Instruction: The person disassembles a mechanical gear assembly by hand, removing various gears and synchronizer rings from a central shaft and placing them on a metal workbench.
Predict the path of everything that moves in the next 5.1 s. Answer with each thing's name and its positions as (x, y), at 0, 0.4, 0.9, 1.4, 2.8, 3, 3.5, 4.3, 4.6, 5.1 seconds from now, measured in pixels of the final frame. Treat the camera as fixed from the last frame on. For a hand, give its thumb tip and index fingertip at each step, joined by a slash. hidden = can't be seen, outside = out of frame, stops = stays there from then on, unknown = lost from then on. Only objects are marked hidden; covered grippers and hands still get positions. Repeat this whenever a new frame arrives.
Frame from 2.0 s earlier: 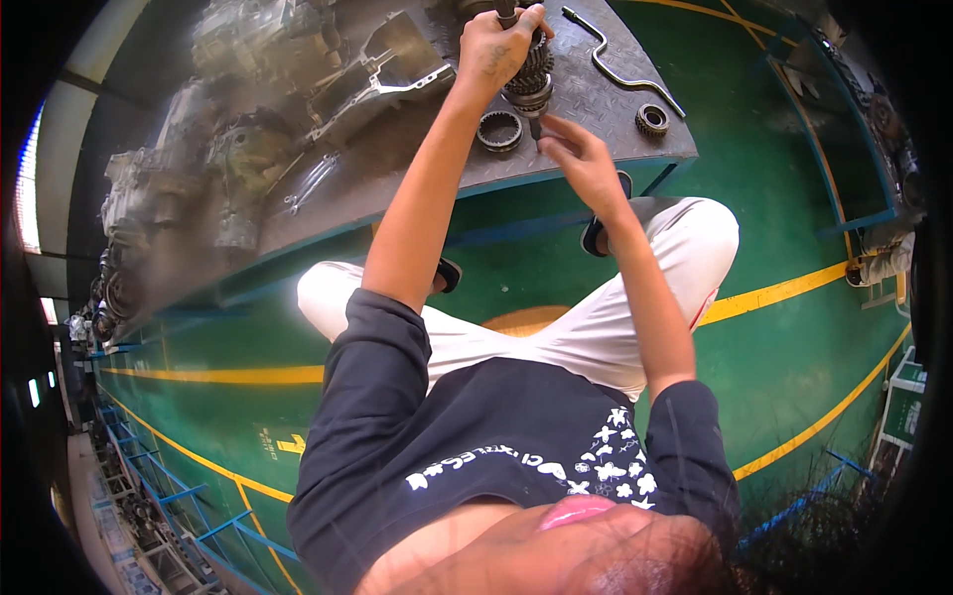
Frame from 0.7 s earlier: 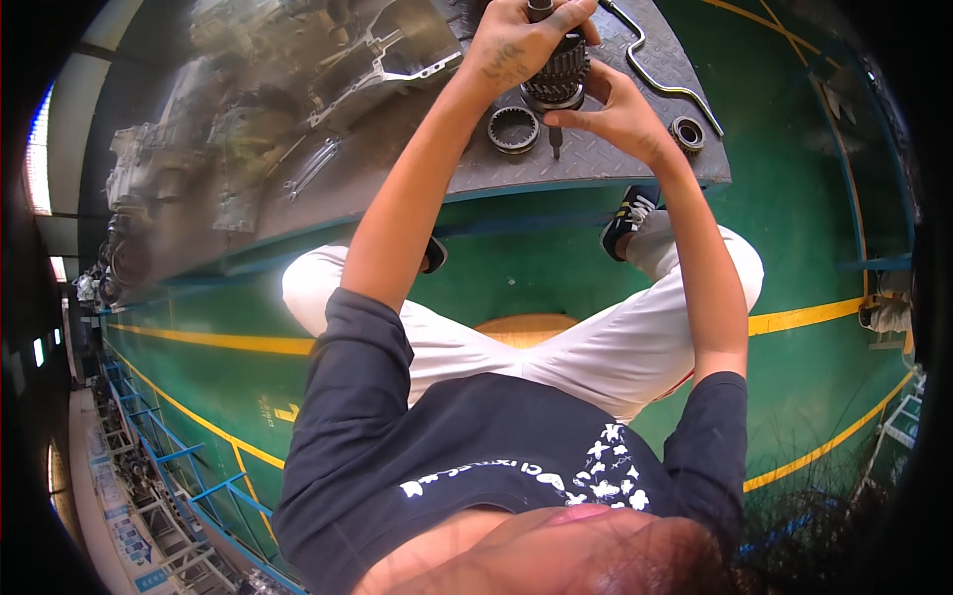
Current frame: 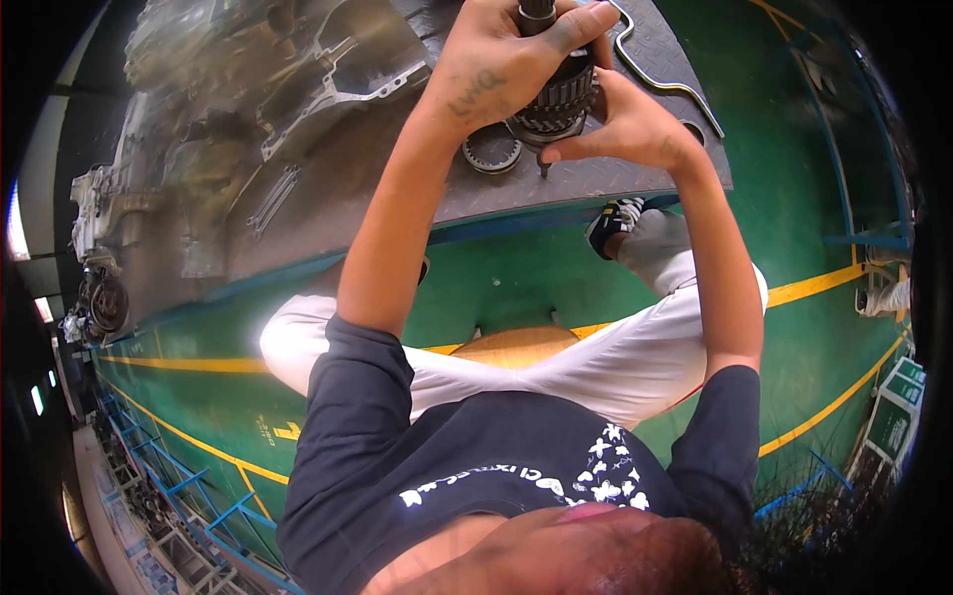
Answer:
left hand: (607, 18)/(595, 55) (605, 20)/(596, 55) (588, 30)/(589, 40) (590, 28)/(592, 34) (601, 19)/(593, 56) (598, 18)/(591, 55) (587, 10)/(585, 51) (607, 23)/(597, 55) (615, 39)/(606, 61) (608, 20)/(602, 49)
right hand: (539, 158)/(530, 100) (536, 156)/(526, 94) (530, 170)/(516, 111) (532, 181)/(522, 122) (540, 155)/(532, 67) (541, 158)/(531, 75) (528, 151)/(542, 62) (498, 133)/(536, 76) (515, 148)/(523, 81) (500, 125)/(549, 71)

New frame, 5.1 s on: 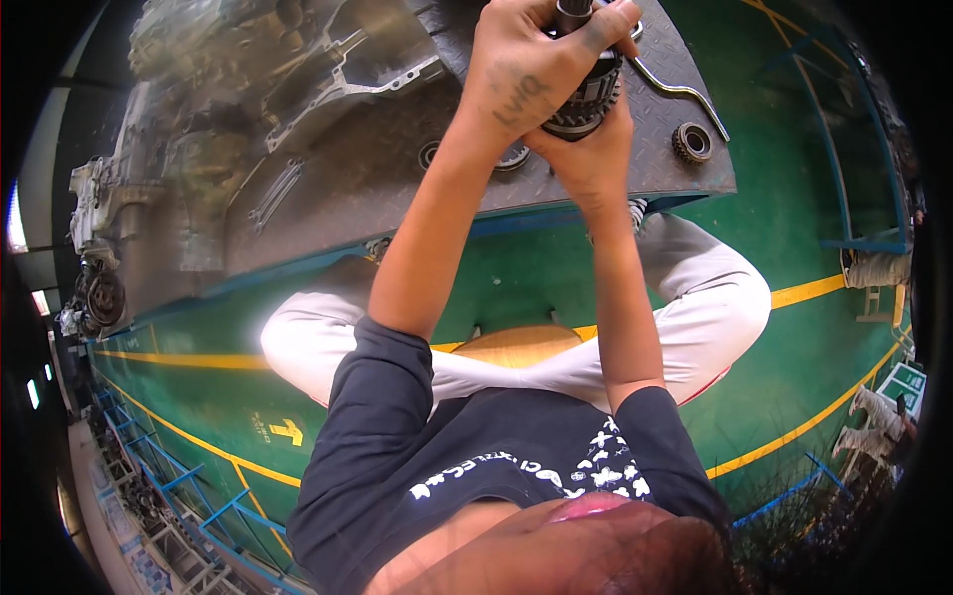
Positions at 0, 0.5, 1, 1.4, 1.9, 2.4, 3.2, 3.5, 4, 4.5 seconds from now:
synchronizer sleeve ring: hidden (560, 137) (569, 134) (577, 132) (574, 133) (573, 132) hidden hidden (563, 139) (557, 159)
left hand: (629, 23)/(621, 50) (622, 20)/(615, 44) (635, 23)/(628, 49) (629, 25)/(625, 46) (626, 22)/(621, 44) (621, 20)/(617, 43) (604, 10)/(605, 35) (624, 24)/(615, 35) (634, 27)/(630, 32) (632, 30)/(626, 35)
right hand: (515, 120)/(564, 69) (515, 144)/(543, 97) (526, 140)/(548, 75) (528, 138)/(564, 63) (527, 137)/(564, 64) (525, 131)/(571, 48) (502, 106)/(594, 43) (517, 113)/(569, 48) (525, 148)/(557, 102) (532, 181)/(567, 121)

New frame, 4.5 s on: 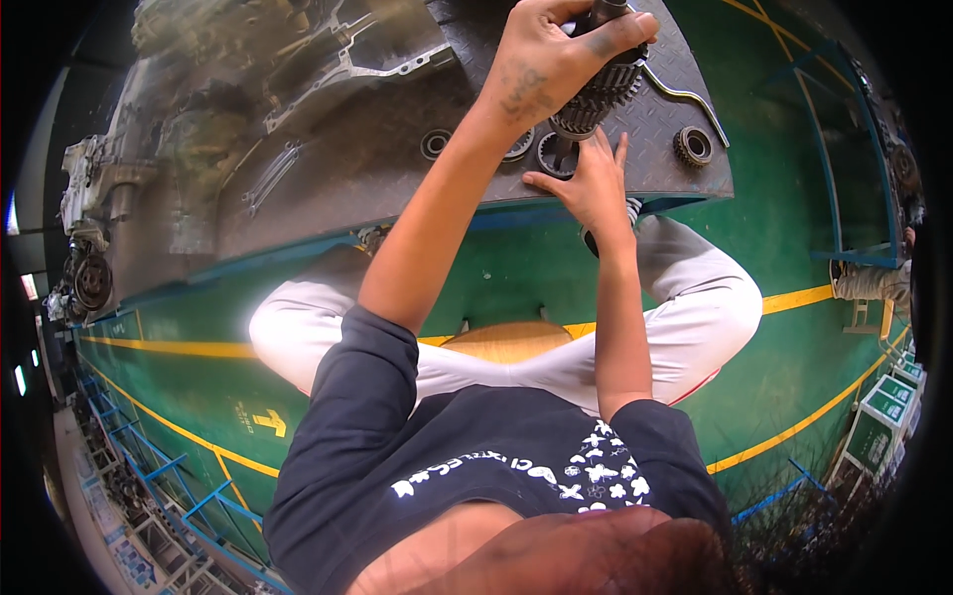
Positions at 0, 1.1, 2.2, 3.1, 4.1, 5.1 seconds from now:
steel transmission shaft with gears: (600, 86) (615, 92) (588, 80) (593, 86) (587, 82) (636, 76)
synchronizer sleeve ring: (558, 155) hidden (579, 118) (581, 124) hidden hidden
left hand: (649, 32)/(641, 37) (659, 46)/(655, 41) (617, 29)/(612, 26) (622, 37)/(615, 36) (620, 25)/(614, 25) (671, 61)/(651, 45)
right hand: (532, 176)/(570, 118) (560, 128)/(651, 45) (537, 133)/(611, 56) (530, 123)/(641, 48) (523, 121)/(572, 50) (577, 127)/(606, 103)

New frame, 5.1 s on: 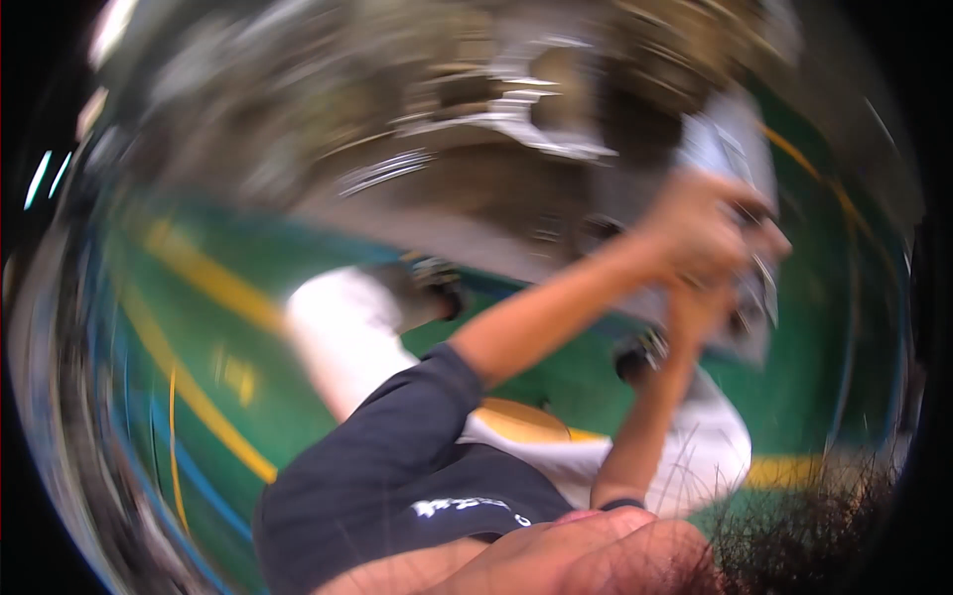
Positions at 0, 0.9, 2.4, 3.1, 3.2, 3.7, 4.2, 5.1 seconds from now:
steel transmission shaft with gears: (730, 238) (725, 234) (710, 243) (733, 256) (728, 257) (725, 254) (718, 255) (720, 232)
left hand: (765, 240)/(755, 220) (771, 220)/(750, 211) (737, 204)/(728, 204) (755, 232)/(754, 224) (752, 234)/(749, 223) (750, 222)/(740, 216) (744, 216)/(737, 212) (740, 187)/(738, 182)
right hand: (663, 260)/(693, 248) (662, 243)/(697, 222) (636, 232)/(747, 202) (651, 227)/(789, 226) (644, 232)/(781, 227) (612, 259)/(699, 236) (618, 277)/(654, 251) (646, 235)/(677, 211)

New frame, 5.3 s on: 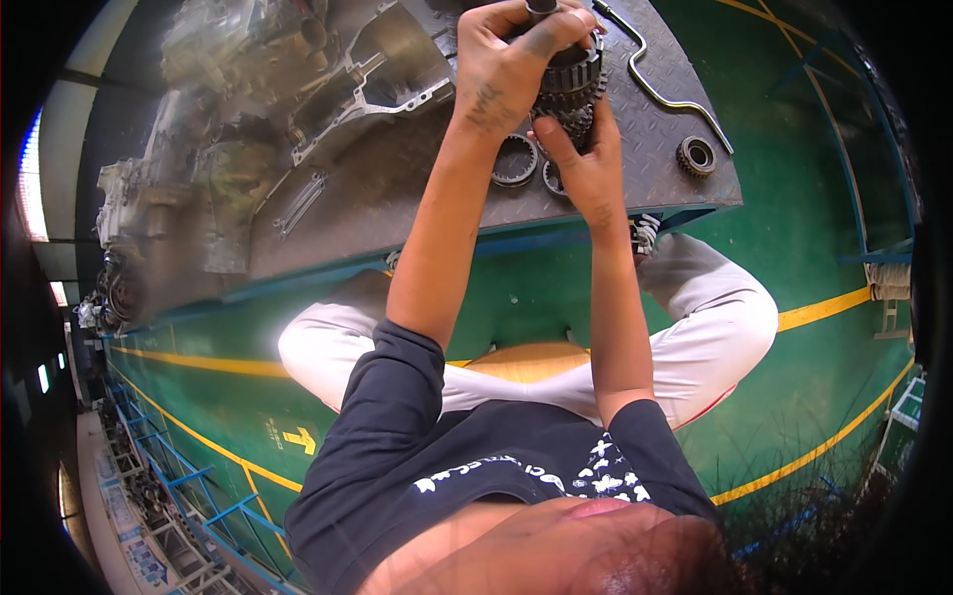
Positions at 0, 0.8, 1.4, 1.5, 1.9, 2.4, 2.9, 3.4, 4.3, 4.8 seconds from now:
steel transmission shaft with gears: (567, 77) (319, 199) (354, 191) (357, 184) (351, 174) (338, 184) stops
small steel gear: hidden hidden hidden hidden hidden hidden (646, 87) (624, 155) hidden hidden
left hand: (575, 20)/(581, 18) (299, 167)/(309, 168) (367, 194)/(357, 183) (367, 185)/(356, 176) (383, 167)/(353, 154) (592, 174)/(562, 95) (594, 157)/(573, 100) (574, 156)/(570, 101) (580, 167)/(577, 105) (595, 177)/(588, 110)
right hand: (533, 120)/(555, 84) (558, 113)/(566, 78) (565, 122)/(577, 82) (549, 124)/(569, 83) (533, 126)/(555, 74) (557, 135)/(568, 80) (643, 101)/(651, 73) (611, 172)/(637, 122) (565, 193)/(591, 129) (558, 186)/(611, 98)

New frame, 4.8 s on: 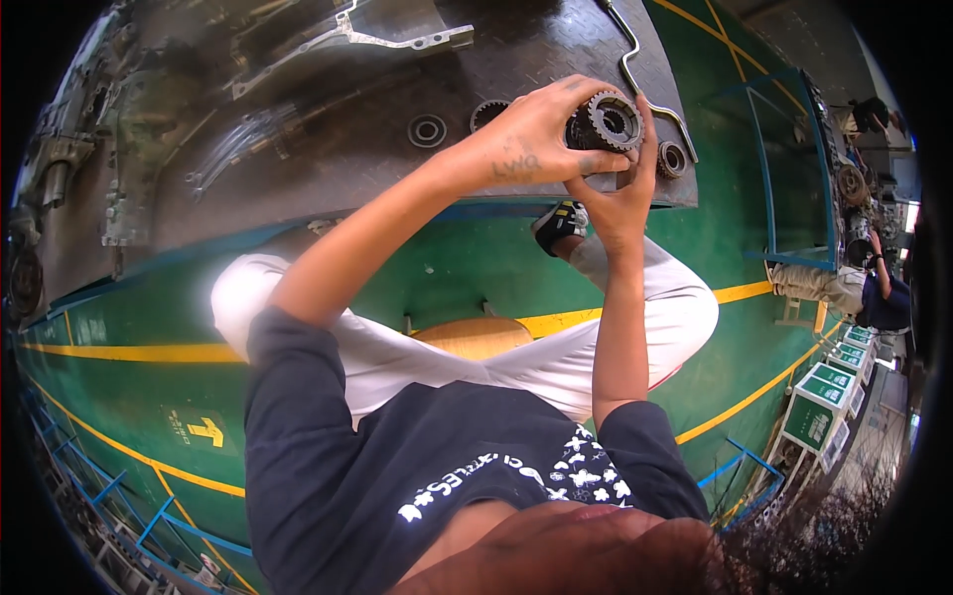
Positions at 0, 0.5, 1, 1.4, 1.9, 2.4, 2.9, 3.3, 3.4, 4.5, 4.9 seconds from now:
synchronizer sleeve ring: (578, 145) (589, 130) (602, 114) (619, 111) (628, 118) (622, 125) (620, 128) (611, 135) (611, 135) (634, 117) (638, 125)
stacked helical gear and hub: (603, 125) (602, 130) (599, 115) (611, 116) (621, 123) (622, 127) stops
left hand: (617, 169)/(615, 103) (614, 170)/(617, 102) (616, 114)/(615, 59) (592, 84)/(612, 59) (597, 134)/(616, 116) (589, 97)/(621, 137) (591, 98)/(620, 141) (587, 101)/(606, 149) (588, 102)/(606, 150) (576, 89)/(619, 138) (576, 93)/(623, 138)
right hand: (562, 167)/(637, 97) (574, 158)/(666, 104) (571, 139)/(642, 89) (594, 126)/(661, 82) (612, 133)/(659, 85) (613, 153)/(651, 72) (618, 155)/(646, 74) (609, 162)/(632, 84) (608, 163)/(630, 85) (637, 146)/(659, 60) (656, 161)/(633, 69)

